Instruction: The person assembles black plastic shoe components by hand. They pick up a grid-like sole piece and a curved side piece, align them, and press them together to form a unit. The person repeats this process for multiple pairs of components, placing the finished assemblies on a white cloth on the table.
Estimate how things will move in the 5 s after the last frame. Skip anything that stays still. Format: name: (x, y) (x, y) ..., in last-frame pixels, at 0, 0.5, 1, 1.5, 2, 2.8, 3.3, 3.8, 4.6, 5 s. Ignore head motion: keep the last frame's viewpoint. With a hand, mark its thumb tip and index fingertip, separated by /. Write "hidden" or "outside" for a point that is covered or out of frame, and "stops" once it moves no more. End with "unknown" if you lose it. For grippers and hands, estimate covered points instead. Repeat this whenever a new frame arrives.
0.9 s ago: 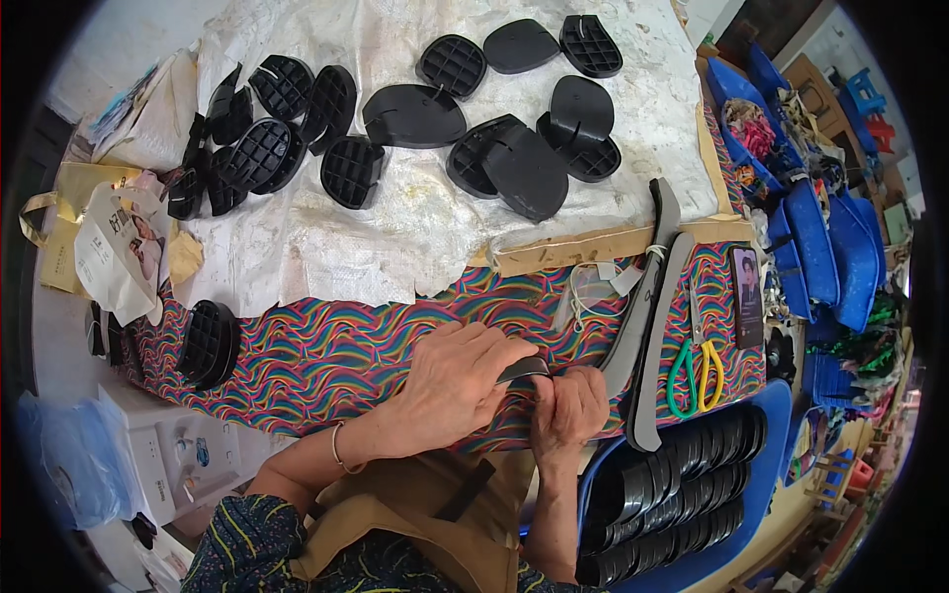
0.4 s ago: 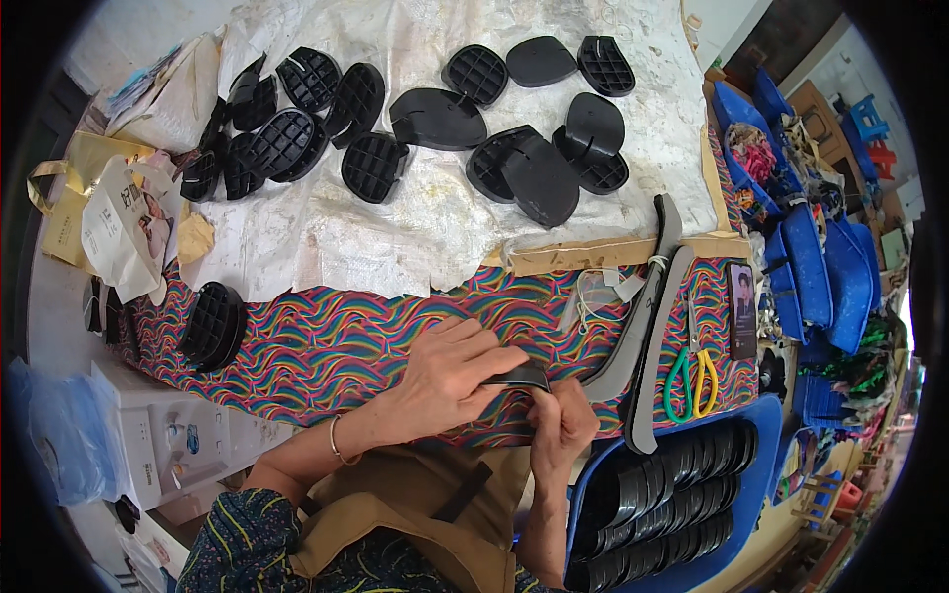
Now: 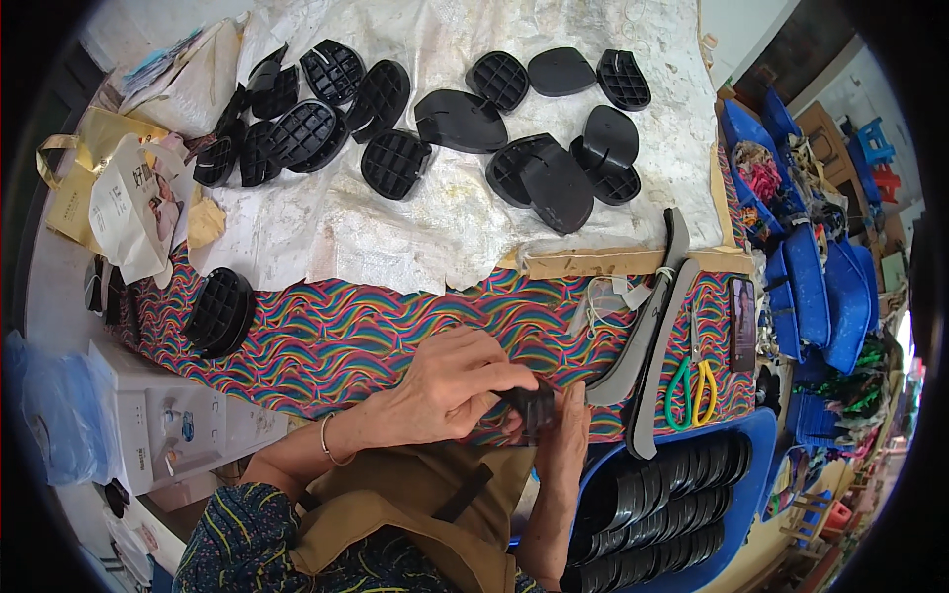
black plastic shoe component: (528, 406) (558, 353) (556, 357) (533, 368) (533, 392) (527, 405) (512, 414) (507, 420) (499, 421) (508, 425)
left hand: (493, 389)/(526, 380) (500, 357)/(526, 315) (513, 351)/(511, 364) (512, 322)/(522, 337) (518, 353)/(525, 354) (516, 377)/(526, 383) (506, 376)/(520, 380) (510, 391)/(517, 381) (524, 398)/(513, 386) (508, 398)/(528, 392)
right hand: (568, 383)/(529, 399) (603, 382)/(578, 355) (588, 392)/(573, 372) (576, 400)/(558, 375) (594, 399)/(561, 388) (583, 396)/(553, 394) (562, 395)/(542, 391) (565, 393)/(532, 395) (544, 384)/(520, 396) (564, 383)/(531, 393)

